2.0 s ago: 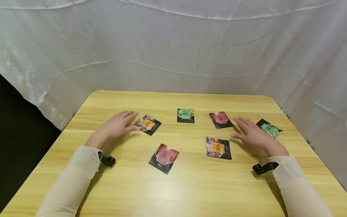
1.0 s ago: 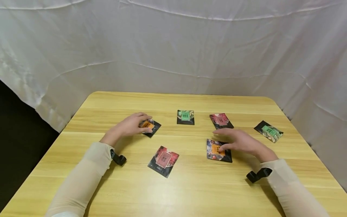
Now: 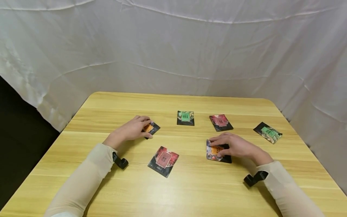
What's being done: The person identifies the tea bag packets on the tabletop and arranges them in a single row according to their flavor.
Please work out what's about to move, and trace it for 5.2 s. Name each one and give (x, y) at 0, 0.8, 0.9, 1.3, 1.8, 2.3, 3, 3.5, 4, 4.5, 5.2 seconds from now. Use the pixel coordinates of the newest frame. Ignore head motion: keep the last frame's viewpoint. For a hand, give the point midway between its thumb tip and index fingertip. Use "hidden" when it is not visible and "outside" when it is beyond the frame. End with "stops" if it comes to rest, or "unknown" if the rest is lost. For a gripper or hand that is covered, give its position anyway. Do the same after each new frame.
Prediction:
orange-label tea packet: (148, 128) (145, 128) (143, 129) (139, 129) (133, 132) (129, 131) stops
left hand: (153, 128) (152, 129) (151, 129) (146, 130) (137, 132) (131, 130) stops

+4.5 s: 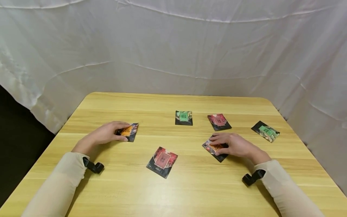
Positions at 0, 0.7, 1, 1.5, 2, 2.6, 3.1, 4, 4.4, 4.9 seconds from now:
orange-label tea packet: (216, 148) (215, 148) (213, 147) (212, 146) (207, 142) (195, 139) (185, 137) (167, 135) (159, 133) (150, 132)
right hand: (213, 148) (213, 149) (210, 147) (208, 146) (201, 142) (190, 137) (180, 135) (162, 132) (154, 131) (146, 130)

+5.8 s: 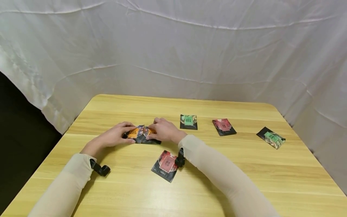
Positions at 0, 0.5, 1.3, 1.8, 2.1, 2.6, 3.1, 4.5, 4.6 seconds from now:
right hand: (149, 132) (150, 130) (159, 136) (163, 151) (164, 157) (163, 164) (164, 170) (168, 165) (169, 165)

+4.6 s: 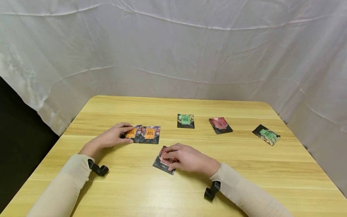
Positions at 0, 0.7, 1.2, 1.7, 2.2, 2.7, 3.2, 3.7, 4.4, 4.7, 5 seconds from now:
red-label tea packet: (167, 160) (171, 154) (174, 148) (175, 142) (173, 136) stops
right hand: (166, 163) (170, 158) (173, 151) (174, 144) (170, 138) (169, 138) unknown

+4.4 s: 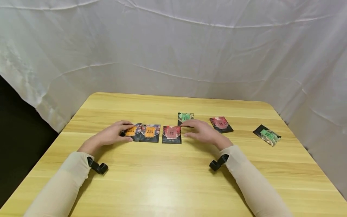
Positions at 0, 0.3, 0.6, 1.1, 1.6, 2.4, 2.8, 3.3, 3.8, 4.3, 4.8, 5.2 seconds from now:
red-label tea packet: (221, 124) (221, 124) (221, 124) (221, 125) (221, 125) (221, 125) (221, 125) (221, 126) (220, 128) (219, 131) (217, 133) (213, 135)
right hand: (183, 130) (192, 129) (199, 127) (211, 122) (216, 122) (218, 123) (217, 124) (217, 125) (216, 126) (214, 129) (211, 132) (206, 134)

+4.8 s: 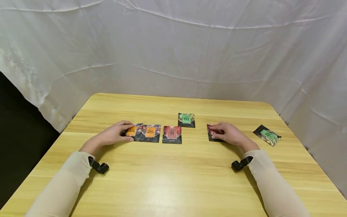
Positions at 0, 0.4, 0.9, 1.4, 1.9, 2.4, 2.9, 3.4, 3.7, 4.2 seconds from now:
red-label tea packet: (217, 133) (213, 135) (208, 137) (201, 138) (193, 137) stops
right hand: (211, 132) (206, 134) (201, 136) (195, 137) (187, 136) (185, 135) (185, 134) (187, 130) (188, 124) (185, 118)

